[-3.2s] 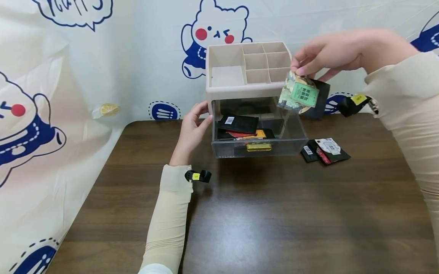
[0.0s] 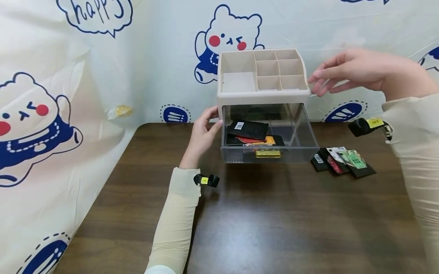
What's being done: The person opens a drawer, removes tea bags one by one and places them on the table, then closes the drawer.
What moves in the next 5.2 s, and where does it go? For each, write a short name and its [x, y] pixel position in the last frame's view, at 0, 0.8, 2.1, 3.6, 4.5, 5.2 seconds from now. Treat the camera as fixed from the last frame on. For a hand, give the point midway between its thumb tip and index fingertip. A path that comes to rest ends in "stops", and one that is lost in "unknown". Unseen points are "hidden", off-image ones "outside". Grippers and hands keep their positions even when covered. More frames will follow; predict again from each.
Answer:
black tea bag with barcode: [248, 129] [248, 129] [256, 138] [263, 128] [326, 104] [361, 123]
right hand: [307, 79] [244, 110] [236, 135] [247, 111] [316, 85] [357, 111]

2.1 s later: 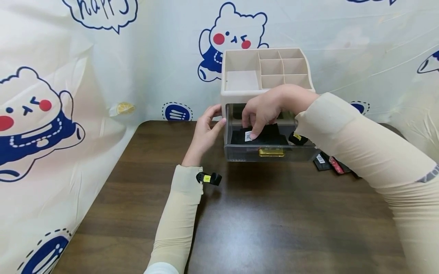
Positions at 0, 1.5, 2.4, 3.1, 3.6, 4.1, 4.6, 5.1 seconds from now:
black tea bag with barcode: [260, 137] [269, 127] [334, 103] [366, 122] [363, 146] [361, 165] stops
right hand: [240, 133] [252, 109] [321, 84] [361, 111] unknown

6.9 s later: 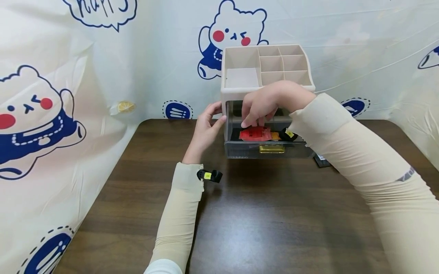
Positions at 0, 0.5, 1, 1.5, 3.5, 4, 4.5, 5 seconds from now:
red and black tea bag: [254, 134] [254, 130] [254, 129] [255, 121] hidden [361, 155] [358, 161] [352, 164]
right hand: [238, 127] [240, 127] [238, 120] [239, 105] unknown

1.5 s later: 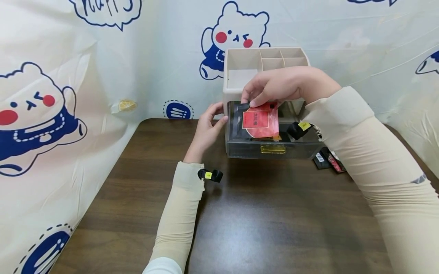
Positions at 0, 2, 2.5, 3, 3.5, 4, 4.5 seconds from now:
red and black tea bag: [257, 121] hidden [361, 156] [358, 161] [352, 164] stops

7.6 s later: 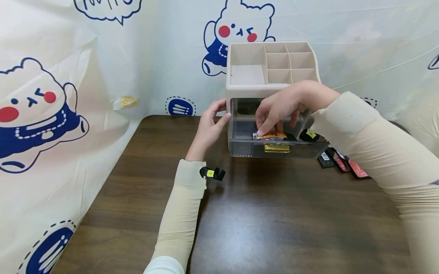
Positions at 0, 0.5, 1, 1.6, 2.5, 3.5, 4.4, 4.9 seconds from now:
tea bag with orange label: [274, 135] [273, 132] [272, 128] [285, 114] [358, 100] hidden hidden [366, 158]
right hand: [253, 133] [253, 129] [255, 118] [272, 98] [353, 86] unknown

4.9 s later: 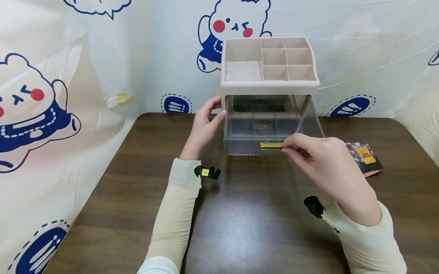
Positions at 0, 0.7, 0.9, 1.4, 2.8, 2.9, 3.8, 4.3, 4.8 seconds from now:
deep clear drawer with gold handle: [272, 135] [269, 117] [268, 116] [267, 105] stops
shallow clear drawer with gold handle: hidden [260, 126] [260, 126] [260, 126] [259, 126] [260, 128] [267, 152] stops
right hand: [278, 151] [274, 123] [273, 122] [270, 105] [267, 126] [267, 129] [272, 163] [269, 165] [262, 123]

